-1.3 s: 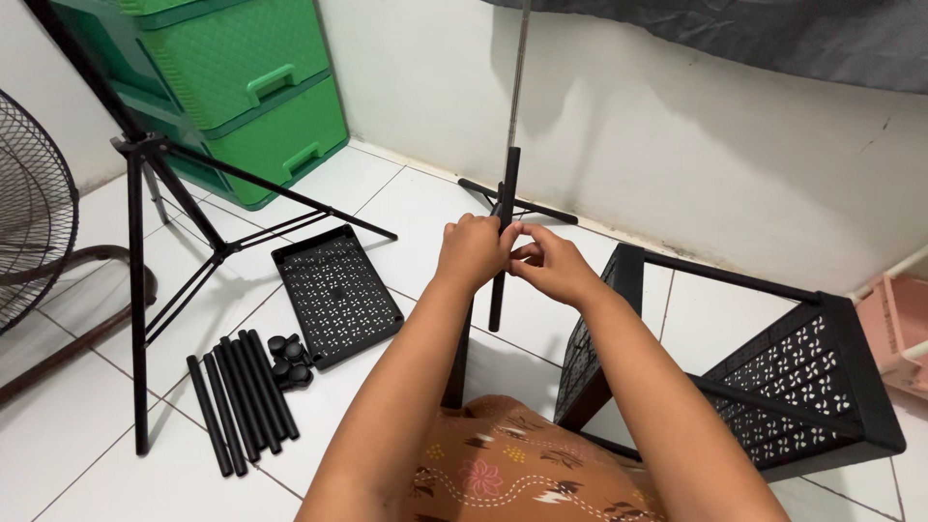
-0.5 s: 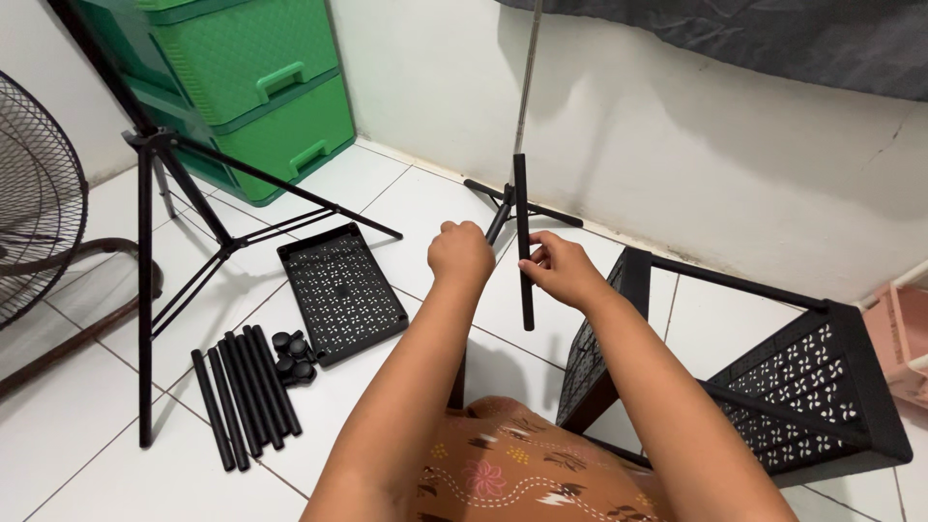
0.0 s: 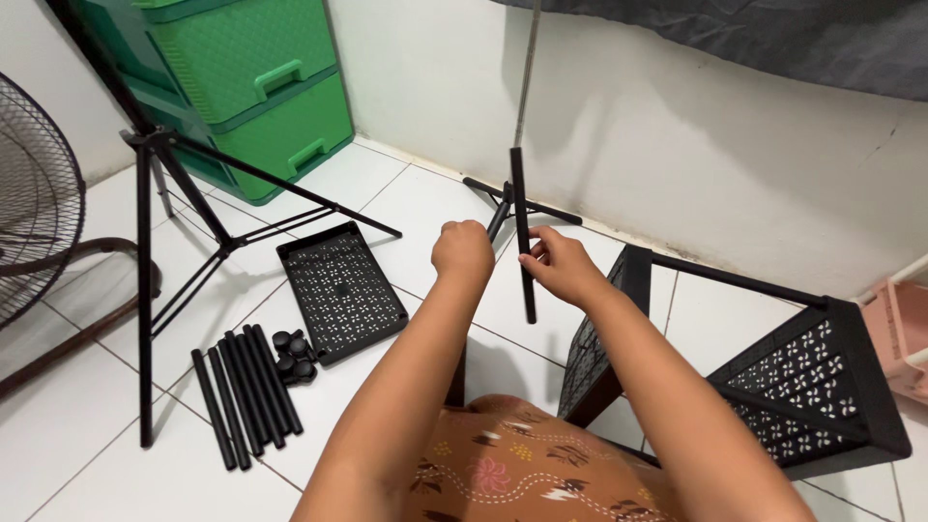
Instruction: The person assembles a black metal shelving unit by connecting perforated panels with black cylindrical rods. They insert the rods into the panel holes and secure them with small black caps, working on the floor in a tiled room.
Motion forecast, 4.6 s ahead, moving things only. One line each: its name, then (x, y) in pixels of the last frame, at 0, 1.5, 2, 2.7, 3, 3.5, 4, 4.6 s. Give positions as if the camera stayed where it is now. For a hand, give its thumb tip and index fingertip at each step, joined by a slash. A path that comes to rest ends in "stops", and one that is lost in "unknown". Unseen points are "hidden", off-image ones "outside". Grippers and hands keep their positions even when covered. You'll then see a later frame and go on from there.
black cylindrical rod: (523, 235) (372, 270) (356, 280) (365, 293) (312, 333) (229, 399) (216, 413) (216, 413)
black perforated tray: (458, 374) (332, 309) (297, 325) (320, 314) (320, 307) (329, 304) (332, 306) (334, 310)
left hand: (475, 250)/(468, 241) (289, 360)/(294, 350) (274, 391)/(270, 381) (315, 361)/(303, 360) (303, 350)/(313, 348) (253, 400)/(235, 402) (319, 349)/(301, 348) (306, 352)/(297, 352)
right hand: (522, 259)/(529, 234) (361, 316)/(375, 305) (352, 323)/(365, 302) (365, 330)/(376, 313) (321, 360)/(317, 336) (351, 353)/(349, 341) (387, 320)/(401, 302) (399, 316)/(401, 308)

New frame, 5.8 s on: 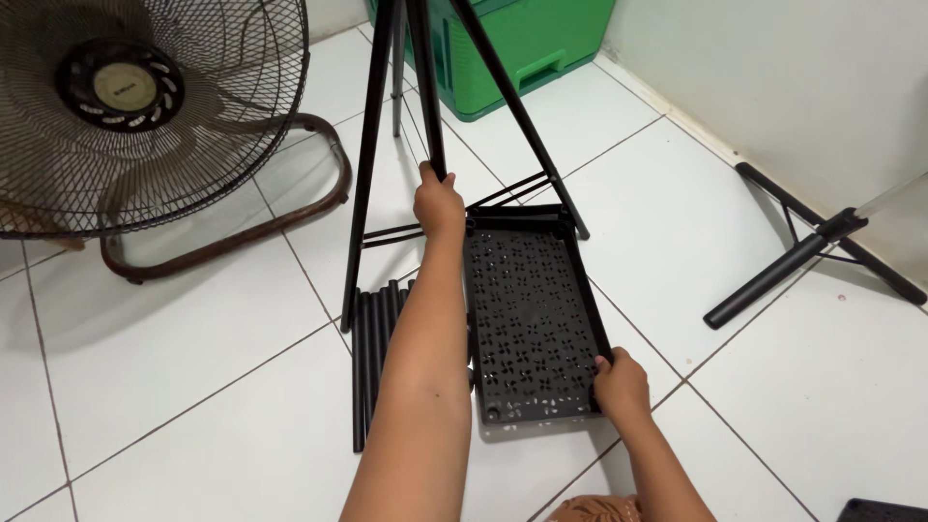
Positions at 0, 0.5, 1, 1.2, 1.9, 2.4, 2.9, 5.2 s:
black perforated tray: (534, 322) (545, 361) (572, 356) (595, 363) (616, 397) (576, 465) (576, 465) (609, 369)
black perforated tray: (522, 216) (509, 244) (550, 222) (587, 219) (543, 384) (536, 374) stops
black tripod stand: (429, 101) (422, 107) (420, 104) (420, 104) (420, 104) (412, 92) (414, 115) hidden
left hand: (447, 178)/(430, 167) (442, 173)/(427, 166) (506, 331)/(470, 303) (564, 389)/(522, 325) (479, 213)/(467, 198) outside outside unknown
right hand: (600, 357)/(608, 359) (626, 377)/(634, 374) (647, 393)/(654, 389) (661, 405)/(663, 409) (667, 378)/(713, 358) (469, 122)/(449, 13) (418, 74)/outside (639, 337)/(698, 291)

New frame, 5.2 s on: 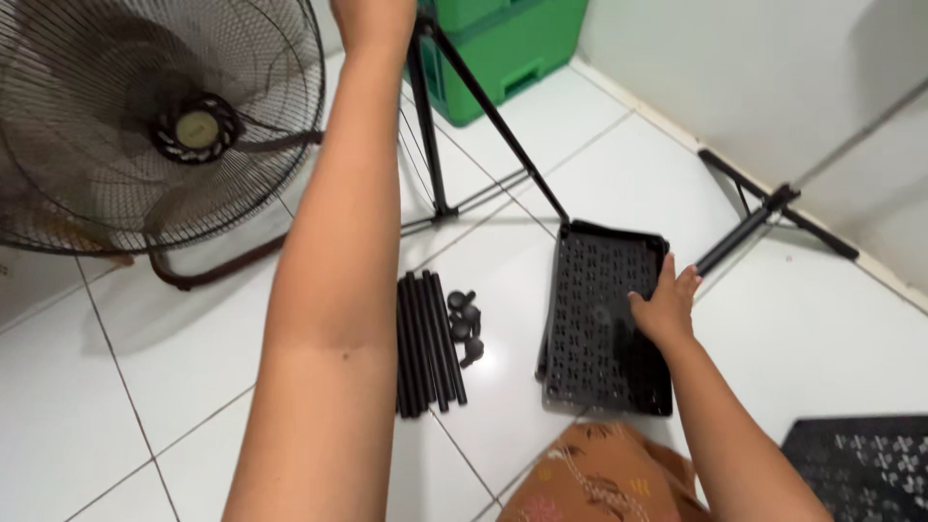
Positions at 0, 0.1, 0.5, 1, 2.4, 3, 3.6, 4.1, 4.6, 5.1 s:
black perforated tray: (606, 319) (605, 321) (615, 321) (626, 312) (632, 255) (656, 261) stops
black perforated tray: (548, 334) (548, 334) (620, 231) hidden hidden hidden hidden hidden hidden hidden
partly assembled black shelf frame: (863, 467) (863, 467) (863, 467) (863, 467) (863, 467) (863, 467) outside outside outside outside
right hand: (630, 297)/(675, 254) (639, 320)/(687, 286) (665, 362)/(668, 357) (669, 357)/(672, 345) (633, 315)/(641, 304) (878, 370)/(877, 325) outside outside outside outside

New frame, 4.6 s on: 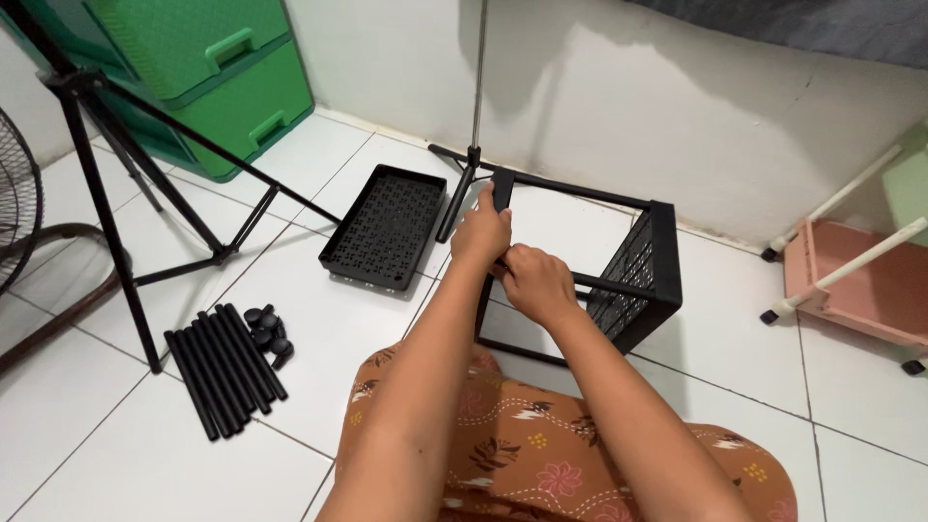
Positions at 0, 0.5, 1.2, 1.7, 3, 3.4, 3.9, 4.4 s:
black cylindrical rod: (587, 281) (590, 283) (590, 282) (583, 273) (567, 278) (565, 275) (563, 277) (556, 271)
left hand: (507, 212)/(485, 185) (501, 213)/(482, 186) (501, 213)/(480, 187) (534, 203)/(522, 189) (673, 306)/(658, 294) (672, 306)/(653, 291) (675, 307)/(658, 286) (635, 281)/(608, 269)
right hand: (492, 267)/(502, 267) (488, 273)/(503, 264) (487, 277)/(507, 267) (665, 245)/(671, 225) (684, 258)/(690, 234) (678, 258)/(686, 234) (673, 260)/(681, 237) (640, 261)/(645, 240)

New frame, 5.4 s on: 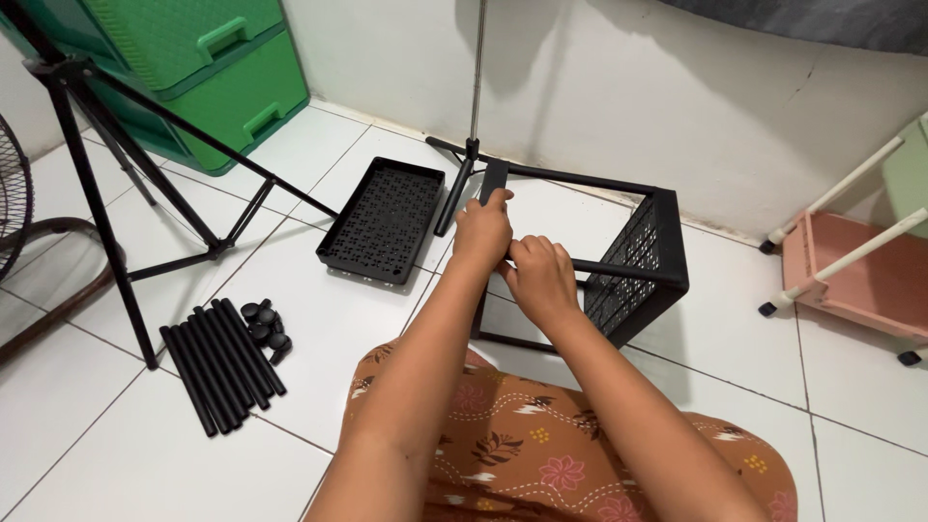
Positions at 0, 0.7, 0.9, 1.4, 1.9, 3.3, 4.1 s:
partly assembled black shelf frame: (577, 258) (578, 262) (579, 266) (579, 267) (580, 266) (540, 270) (540, 270)
black cylindrical rod: (592, 267) (604, 267) (604, 249) (585, 224) (546, 226) (251, 354) (245, 348)
left hand: (502, 208)/(508, 194) (500, 228)/(509, 199) (503, 221)/(509, 201) (507, 219)/(511, 204) (508, 206)/(515, 234) (264, 382)/(237, 361) (285, 373)/(227, 366)
right hand: (498, 265)/(511, 259) (499, 272)/(523, 264) (504, 275)/(525, 264) (515, 288)/(528, 272) (503, 307)/(516, 291) (318, 359)/(293, 321) (322, 355)/(301, 321)

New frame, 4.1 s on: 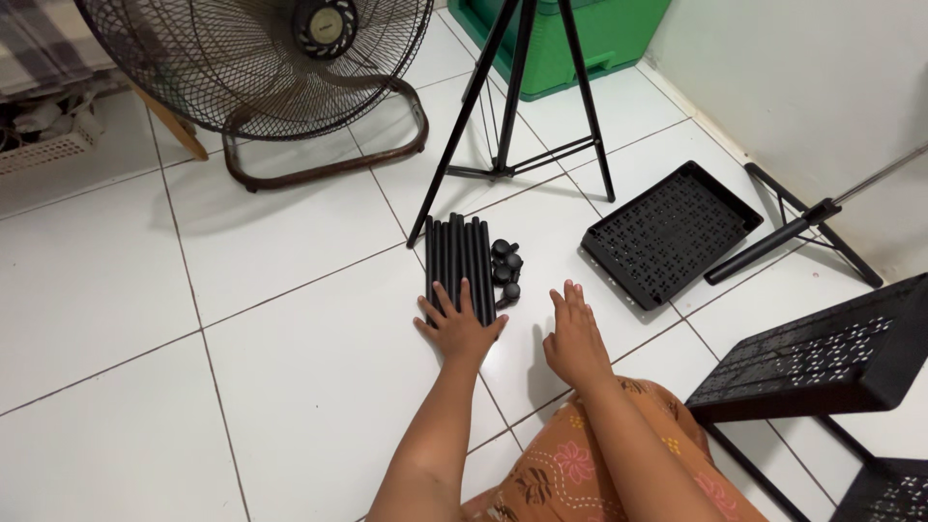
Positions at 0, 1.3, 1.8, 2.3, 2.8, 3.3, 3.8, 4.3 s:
partly assembled black shelf frame: (819, 406) (819, 406) outside (866, 444) (827, 420) (812, 409) stops
left hand: (507, 321)/(463, 281) (664, 316)/(662, 315) outside (862, 408)/(881, 331) outside outside outside outside
right hand: (556, 335)/(557, 291) (682, 337)/(684, 303) outside outside outside outside outside outside

